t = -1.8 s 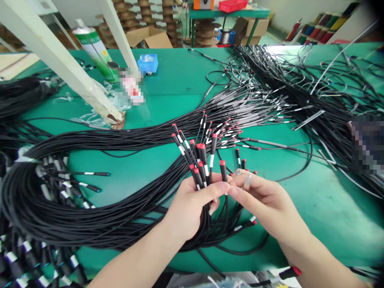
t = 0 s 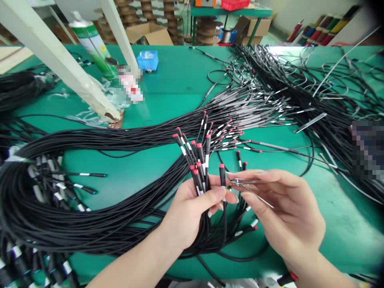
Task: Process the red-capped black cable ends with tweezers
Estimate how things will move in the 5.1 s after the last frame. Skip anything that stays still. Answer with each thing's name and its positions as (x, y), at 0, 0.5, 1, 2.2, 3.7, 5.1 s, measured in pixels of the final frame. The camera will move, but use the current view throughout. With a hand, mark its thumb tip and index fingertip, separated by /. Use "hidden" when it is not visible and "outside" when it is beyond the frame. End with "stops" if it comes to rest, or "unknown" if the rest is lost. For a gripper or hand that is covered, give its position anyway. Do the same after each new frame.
bunch of red-capped black cables: (200, 174) (202, 176) (205, 175) (202, 177) (200, 178) (208, 182)
silver metal nail clipper: (246, 186) (242, 187) (270, 180) (291, 169) (247, 192) (250, 178)
left hand: (229, 187)/(229, 187) (231, 187)/(230, 187) (232, 186)/(235, 187) (231, 184)/(232, 185) (237, 190)/(228, 190) (245, 198)/(235, 193)
right hand: (247, 194)/(261, 177) (243, 198)/(254, 184) (267, 187)/(276, 169) (288, 171)/(298, 140) (242, 203)/(263, 189) (237, 182)/(242, 193)

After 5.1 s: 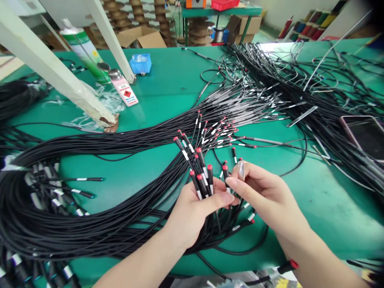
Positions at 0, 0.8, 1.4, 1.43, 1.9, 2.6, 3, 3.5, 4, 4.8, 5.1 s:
bunch of red-capped black cables: (202, 178) (195, 175) (197, 177) (197, 177) (196, 176) (199, 174) (202, 180) (194, 176) stops
silver metal nail clipper: (241, 172) (235, 181) (239, 182) (240, 180) (238, 182) (261, 174) (242, 168) (239, 179) (235, 184) stops
left hand: (237, 192)/(228, 188) (228, 186)/(221, 181) (229, 184)/(224, 181) (228, 184)/(223, 181) (224, 182)/(226, 180) (226, 184)/(228, 180) (239, 197)/(233, 194) (225, 183)/(221, 181) (227, 184)/(221, 184) (223, 183)/(222, 183) (224, 183)/(223, 186)
right hand: (230, 176)/(235, 188) (234, 193)/(244, 176) (237, 189)/(248, 179) (238, 189)/(251, 176) (234, 191)/(247, 176) (249, 173)/(249, 163) (234, 173)/(228, 185) (236, 191)/(255, 174) (233, 191)/(237, 183) (233, 194)/(248, 178) (234, 193)/(245, 184)

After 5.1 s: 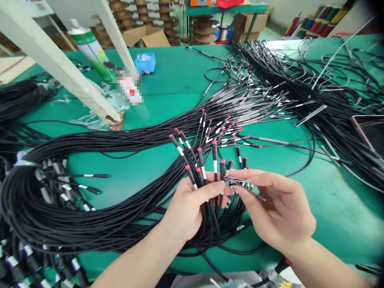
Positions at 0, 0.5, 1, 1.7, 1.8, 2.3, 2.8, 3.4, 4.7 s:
bunch of red-capped black cables: (198, 174) (208, 177) (207, 179) (201, 176) (200, 176) (201, 175) (203, 176) (206, 177) (202, 177)
silver metal nail clipper: (241, 182) (264, 163) (254, 166) (243, 181) (243, 182) (247, 177) (244, 181) (268, 164) (251, 177)
left hand: (229, 182)/(228, 185) (249, 200)/(246, 193) (242, 190)/(240, 189) (233, 187)/(233, 188) (233, 186)/(233, 188) (233, 184)/(230, 184) (231, 184)/(234, 192) (234, 185)/(234, 181) (233, 187)/(228, 179)
right hand: (239, 192)/(251, 182) (257, 163)/(245, 162) (245, 166)/(234, 162) (242, 191)/(256, 175) (241, 192)/(253, 177) (244, 187)/(262, 171) (241, 190)/(258, 175) (259, 174)/(285, 158) (245, 186)/(267, 173)

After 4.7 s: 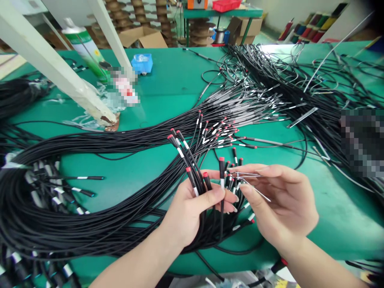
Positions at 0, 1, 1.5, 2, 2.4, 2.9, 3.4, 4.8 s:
bunch of red-capped black cables: (197, 178) (201, 178) (192, 177) (193, 178) (193, 180) (191, 178) (195, 178) (186, 178)
silver metal nail clipper: (245, 178) (264, 166) (240, 182) (235, 187) (237, 191) (242, 186) (239, 186) (254, 175)
left hand: (228, 187)/(223, 179) (234, 191)/(228, 183) (231, 189)/(217, 184) (232, 192)/(213, 187) (234, 194)/(216, 191) (228, 185)/(227, 184) (226, 184)/(226, 186) (226, 183)/(225, 177)
right hand: (240, 187)/(260, 174) (252, 174)/(275, 154) (236, 191)/(254, 176) (232, 195)/(246, 182) (235, 197)/(243, 191) (239, 196)/(257, 183) (234, 197)/(249, 187) (250, 179)/(240, 167)

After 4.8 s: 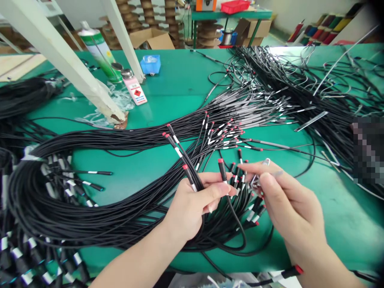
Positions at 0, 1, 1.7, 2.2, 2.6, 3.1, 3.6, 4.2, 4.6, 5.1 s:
bunch of red-capped black cables: (193, 176) (197, 177) (198, 175) (218, 177) (210, 178) (202, 174) (202, 176) (202, 175) (206, 177) (239, 183)
silver metal nail clipper: (262, 176) (246, 188) (245, 187) (255, 173) (266, 173) (248, 176) (240, 184) (244, 183) (246, 188) (254, 176)
left hand: (234, 183)/(232, 177) (241, 191)/(231, 189) (238, 189)/(237, 184) (241, 196)/(244, 192) (242, 190)/(234, 191) (234, 187)/(225, 181) (234, 187)/(224, 183) (232, 184)/(236, 191) (235, 185)/(238, 197) (249, 197)/(253, 219)
right hand: (257, 179)/(248, 167) (246, 196)/(258, 185) (246, 197)/(258, 182) (239, 183)/(239, 192) (253, 173)/(245, 187) (246, 185)/(261, 160) (238, 193)/(251, 183) (241, 193)/(259, 181) (241, 192)/(254, 185) (242, 180)/(239, 191)

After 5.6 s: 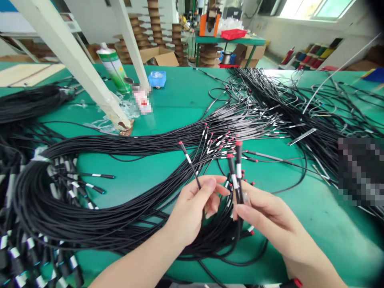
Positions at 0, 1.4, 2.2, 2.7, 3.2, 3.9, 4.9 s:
bunch of red-capped black cables: (225, 184) (197, 184) (199, 184) (200, 183) (212, 186) (231, 195) (217, 186)
silver metal nail clipper: (245, 198) (242, 191) (243, 192) (241, 192) (270, 182) (248, 181) (240, 195)
left hand: (219, 179)/(227, 184) (231, 195)/(223, 189) (228, 192)/(232, 199) (232, 193)/(233, 203) (236, 193)/(237, 206) (245, 208)/(246, 206) (235, 197)/(229, 193)
right hand: (235, 206)/(234, 221) (240, 204)/(255, 186) (241, 203)/(255, 188) (242, 204)/(252, 189) (264, 179)/(253, 180) (243, 178)/(228, 180) (239, 205)/(246, 191)

